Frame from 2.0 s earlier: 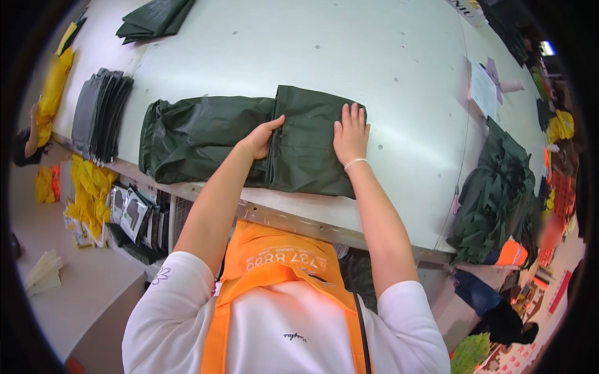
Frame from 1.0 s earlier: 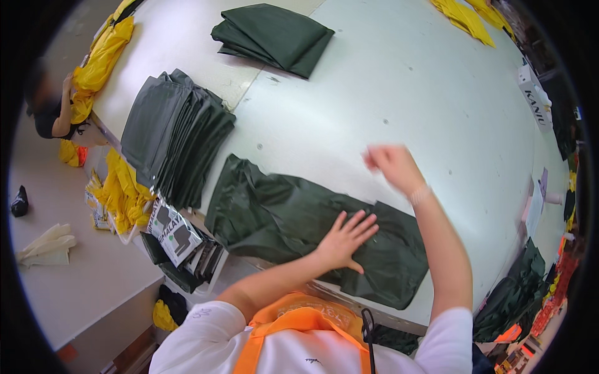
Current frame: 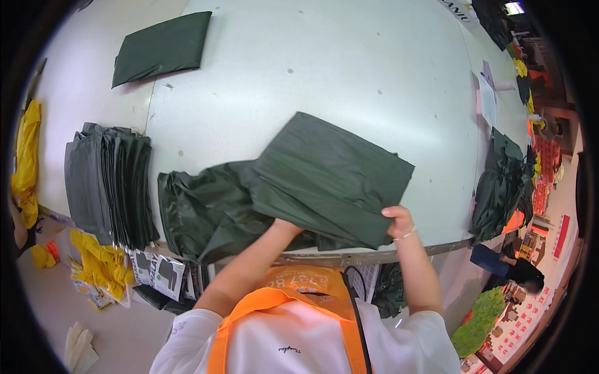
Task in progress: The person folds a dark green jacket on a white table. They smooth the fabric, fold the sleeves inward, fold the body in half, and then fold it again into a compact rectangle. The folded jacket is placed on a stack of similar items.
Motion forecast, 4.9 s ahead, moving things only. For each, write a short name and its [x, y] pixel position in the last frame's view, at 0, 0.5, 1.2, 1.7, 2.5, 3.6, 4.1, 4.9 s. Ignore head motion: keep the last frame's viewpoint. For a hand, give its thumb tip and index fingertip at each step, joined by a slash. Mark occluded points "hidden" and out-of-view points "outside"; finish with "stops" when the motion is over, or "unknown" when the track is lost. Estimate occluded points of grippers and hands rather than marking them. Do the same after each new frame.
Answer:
dark green rain jacket: [229, 208] [240, 213] [240, 213] [240, 213] [252, 214] [366, 202] [370, 225] [363, 199]
folded dark green rain pants: [332, 180] [348, 192] [344, 185] [346, 194] [341, 201] hidden hidden hidden
left hand: [328, 205]/[321, 178] [277, 207]/[279, 199] [299, 207]/[280, 195] [284, 199]/[277, 190] [190, 236]/[190, 227] [340, 237]/[302, 215] [361, 260]/[313, 243] [337, 231]/[325, 224]
right hand: [385, 213]/[369, 190] [362, 216]/[375, 184] [345, 195]/[337, 177] [359, 220]/[345, 208] [345, 221]/[338, 196] [397, 208]/[402, 201] [386, 218]/[412, 194] [366, 230]/[368, 212]

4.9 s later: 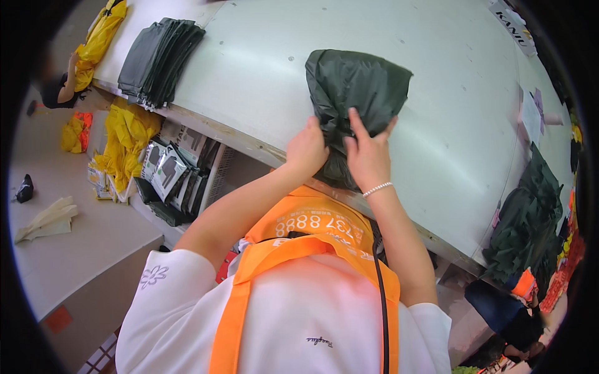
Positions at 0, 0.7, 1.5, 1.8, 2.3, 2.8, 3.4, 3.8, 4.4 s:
dark green rain jacket: [354, 103] [309, 80] [350, 69] [375, 122] [275, 128] [279, 115] [297, 165] [297, 171] [305, 130]
green Himalaya packaging bag: hidden hidden [242, 57] [278, 72] [274, 63] [292, 57] [280, 80] [251, 72] [357, 60]
left hand: [324, 145]/[313, 130] [183, 44]/[187, 38] [266, 103]/[266, 84] [286, 108]/[287, 100] [281, 99]/[278, 97] [228, 99]/[237, 78] [273, 164]/[270, 162] [318, 92]/[311, 87] [273, 110]/[293, 74]
right hand: [350, 141]/[353, 111] [314, 125]/[323, 89] [344, 105]/[367, 92] [359, 163]/[387, 150] [289, 199]/[299, 161] [280, 155]/[295, 129] [302, 137]/[317, 131] [287, 137]/[301, 129] [352, 76]/[347, 77]

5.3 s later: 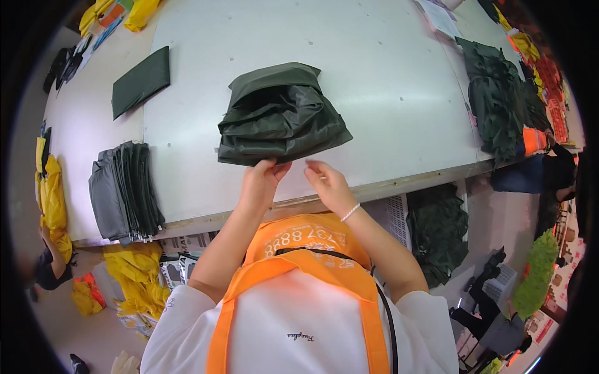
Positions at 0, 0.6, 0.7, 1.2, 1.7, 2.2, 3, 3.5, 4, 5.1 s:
dark green rain jacket: [279, 117] [302, 112] [292, 115] [313, 112] [321, 103] [347, 125] hidden hidden hidden hidden
green Himalaya packaging bag: [281, 108] [287, 112] [288, 115] [297, 100] [288, 103] [294, 104] [298, 115] [315, 123] [319, 126] [308, 171]
left hand: [272, 159]/[277, 152] [275, 137]/[298, 82] [262, 113]/[296, 68] [296, 163]/[315, 125] [302, 129]/[335, 106] [317, 144]/[345, 131] [344, 143]/[354, 120] [351, 166]/[359, 148] [362, 161]/[369, 148] [337, 148]/[337, 127]
right hand: [308, 171]/[307, 169] [295, 158]/[288, 159] [292, 151]/[288, 157] [306, 157]/[300, 161] [335, 139]/[338, 134] [352, 148]/[361, 145] [333, 180]/[330, 177] [357, 181]/[355, 179] [361, 185]/[362, 183] [344, 153]/[345, 154]

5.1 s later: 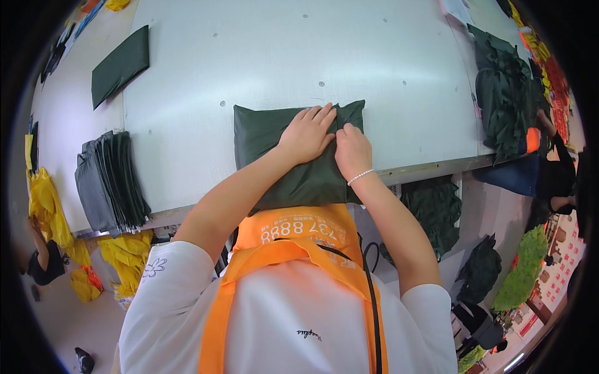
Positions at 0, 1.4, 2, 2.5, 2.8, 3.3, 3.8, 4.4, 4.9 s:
green Himalaya packaging bag: [298, 157] [304, 154] [301, 153] [298, 155] [299, 153] [302, 152] [308, 157] [285, 160] [219, 283]
left hand: [331, 133]/[332, 109] [331, 102]/[328, 102] [347, 126]/[331, 95] [344, 136]/[325, 105] [343, 128]/[324, 106] [343, 127]/[325, 106] [372, 175]/[374, 153] [258, 207]/[243, 206] [231, 309]/[232, 307]
right hand: [338, 139]/[339, 139] [347, 123]/[344, 120] [353, 159]/[356, 155] [347, 157]/[368, 130] [348, 152]/[353, 130] [353, 162]/[355, 162] [379, 190]/[368, 184] [347, 150]/[349, 141] [225, 268]/[213, 241]

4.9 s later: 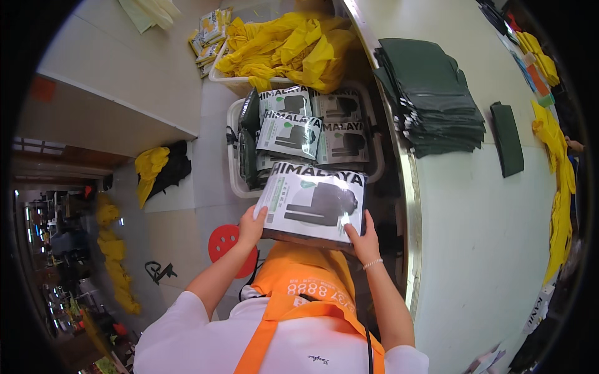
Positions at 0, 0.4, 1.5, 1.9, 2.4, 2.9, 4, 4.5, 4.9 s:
green Himalaya packaging bag: [312, 204] [299, 109] hidden hidden hidden hidden hidden hidden hidden
dark green rain jacket: hidden hidden [321, 368] [324, 362] outside outside [376, 336] outside [462, 334]
left hand: [265, 207]/[262, 205] [258, 119]/[249, 121] [403, 337]/[426, 336] [400, 349]/[424, 336] [399, 340]/[421, 337] [392, 348]/[415, 344] [361, 273]/[368, 266] [508, 198]/[514, 178] [531, 263]/[541, 248]
right hand: [347, 227]/[368, 211] [338, 128]/[355, 125] [325, 331]/[323, 330] [316, 347]/[314, 353] [323, 373]/[315, 373] outside outside outside outside

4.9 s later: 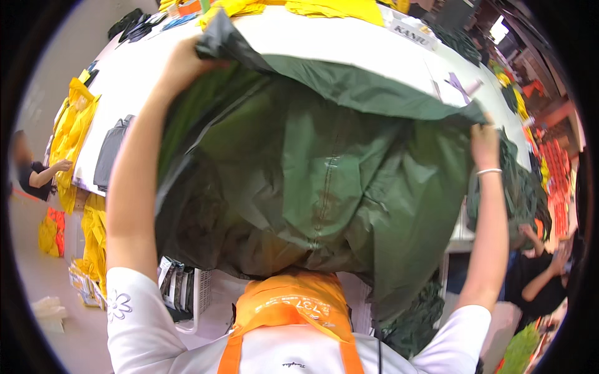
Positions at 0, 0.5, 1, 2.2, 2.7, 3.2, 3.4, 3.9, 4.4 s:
dark green rain jacket: [318, 173] [314, 172] [311, 164] [309, 172] [313, 156] [313, 159] [316, 159] [314, 161] [302, 170]
left hand: [225, 69]/[215, 54] [269, 107]/[265, 106] [247, 109]/[241, 114] [304, 173]/[306, 178] [322, 168]/[331, 171] [302, 152]/[312, 151] [282, 144]/[267, 117] [320, 140]/[318, 135] [316, 184]/[317, 174]
right hand: [474, 121]/[480, 117] [386, 134]/[382, 125] [383, 152]/[382, 153] [359, 147]/[354, 150] [359, 145]/[353, 143] [337, 155]/[332, 154] [380, 181]/[371, 168] [385, 139]/[385, 144] [381, 133]/[384, 139]

